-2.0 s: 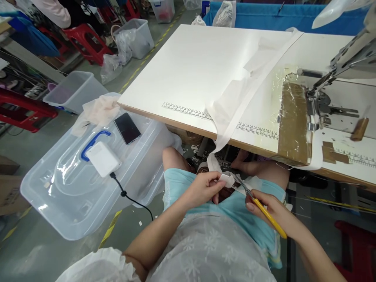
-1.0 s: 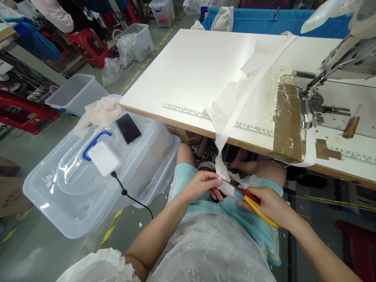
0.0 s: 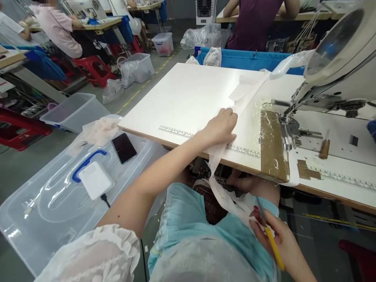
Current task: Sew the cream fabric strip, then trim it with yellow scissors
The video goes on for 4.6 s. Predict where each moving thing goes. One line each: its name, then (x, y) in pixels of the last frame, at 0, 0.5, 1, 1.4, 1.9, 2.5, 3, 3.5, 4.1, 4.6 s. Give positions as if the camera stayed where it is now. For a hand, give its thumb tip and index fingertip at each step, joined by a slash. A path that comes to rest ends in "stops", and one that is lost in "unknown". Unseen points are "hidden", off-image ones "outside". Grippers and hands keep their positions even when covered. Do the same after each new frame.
yellow-handled scissors: (269, 233) (284, 243) (299, 254) (244, 217) (241, 215) (236, 212) (247, 223) (272, 230) (256, 223) (248, 220)
cream fabric strip: (230, 125) (228, 135) (225, 131) (223, 133) (223, 134) (223, 134) (224, 129) (212, 112) (211, 120) (210, 120)
left hand: (234, 135)/(237, 126) (226, 122)/(226, 129) (216, 194)/(214, 197) (212, 197)/(213, 204) (213, 195)/(213, 204) (213, 196)/(212, 206) (208, 174)/(207, 167) (197, 194)/(200, 194) (220, 202)/(226, 201) (221, 197)/(218, 205)

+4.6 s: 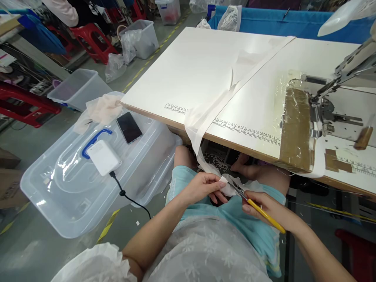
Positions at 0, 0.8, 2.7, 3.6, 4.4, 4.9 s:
yellow-handled scissors: (256, 206) (250, 202) hidden (253, 206) (247, 203) (257, 213)
cream fabric strip: (224, 97) (223, 97) (244, 116) (250, 119) (251, 118) (255, 114)
left hand: (230, 183)/(225, 190) (227, 184)/(220, 191) (222, 181)/(220, 184) (227, 181)/(222, 188) (229, 182)/(223, 190) (225, 158)/(224, 153)

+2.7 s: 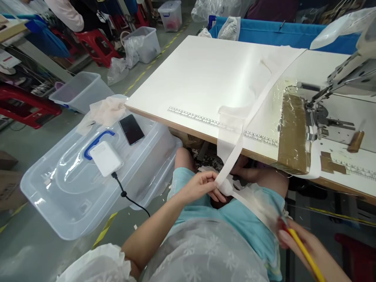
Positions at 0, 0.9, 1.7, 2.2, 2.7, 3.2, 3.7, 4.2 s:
yellow-handled scissors: hidden (253, 207) (248, 204) (257, 214) (278, 218) (261, 211) (254, 204) (252, 205)
cream fabric strip: (244, 119) (250, 123) (251, 121) (255, 118) (237, 110) (232, 106) (229, 109) (230, 105)
left hand: (224, 181)/(221, 185) (228, 181)/(223, 188) (230, 183)/(224, 191) (226, 159)/(225, 154) (196, 172)/(196, 171) (231, 184)/(226, 190) (230, 180)/(226, 189) (229, 179)/(225, 188)

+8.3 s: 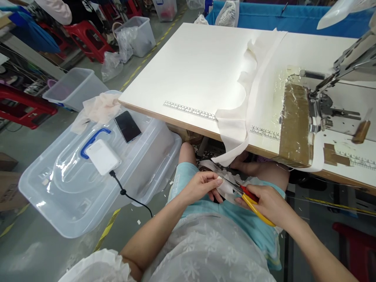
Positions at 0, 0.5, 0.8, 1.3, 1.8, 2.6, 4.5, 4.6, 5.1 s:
yellow-handled scissors: (247, 199) (272, 211) (279, 213) (267, 211) (259, 204) (253, 201) (286, 229) (266, 213) (251, 197)
cream fabric strip: (243, 110) (242, 108) (239, 102) (246, 103) (241, 106) (241, 105) (239, 106) stops
left hand: (225, 180)/(222, 186) (216, 153)/(217, 157) (204, 174)/(206, 172) (236, 183)/(231, 188) (234, 180)/(228, 189) (236, 182)/(227, 190) (227, 174)/(223, 178) (225, 174)/(221, 180) (222, 177)/(219, 184)
right hand: (236, 197)/(254, 202) (255, 204)/(266, 212) (261, 206)/(266, 214) (249, 208)/(259, 213) (243, 206)/(257, 209) (240, 203)/(259, 206) (264, 219)/(268, 228) (249, 209)/(257, 217) (235, 202)/(251, 203)

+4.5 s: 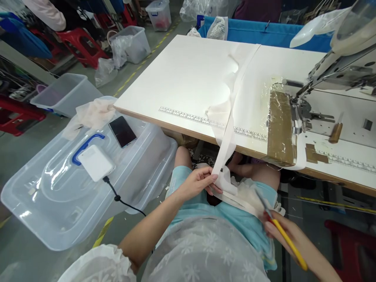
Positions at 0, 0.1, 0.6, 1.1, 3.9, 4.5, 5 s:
yellow-handled scissors: (279, 226) (260, 212) (245, 197) (243, 195) hidden (252, 202) (249, 201)
cream fabric strip: (230, 111) (231, 111) (231, 113) (231, 112) (193, 115) (214, 105) (214, 106)
left hand: (221, 174)/(218, 179) (219, 175)/(216, 181) (216, 177)/(214, 185) (217, 177)/(214, 185) (219, 180)/(221, 186) stops
right hand: (258, 218)/(263, 226) (243, 209)/(251, 216) (230, 201)/(245, 202) (230, 197)/(247, 200) (203, 171)/(203, 164) (236, 205)/(248, 208) (234, 202)/(249, 204)

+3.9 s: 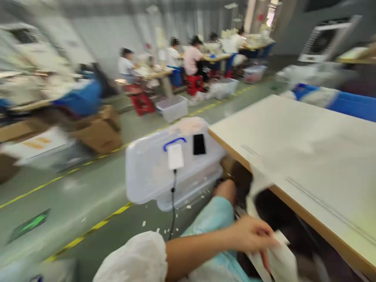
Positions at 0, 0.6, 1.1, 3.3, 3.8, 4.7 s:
cream fabric strip: (276, 164) (306, 167) (303, 168) (316, 177) (313, 182) (313, 183)
left hand: (289, 248)/(282, 258) (296, 255)/(281, 258) (297, 251)/(282, 258) (283, 244)/(271, 244) (273, 243)/(265, 250) (275, 245)/(264, 250)
right hand: (262, 222)/(263, 214) outside outside outside outside (282, 276)/outside

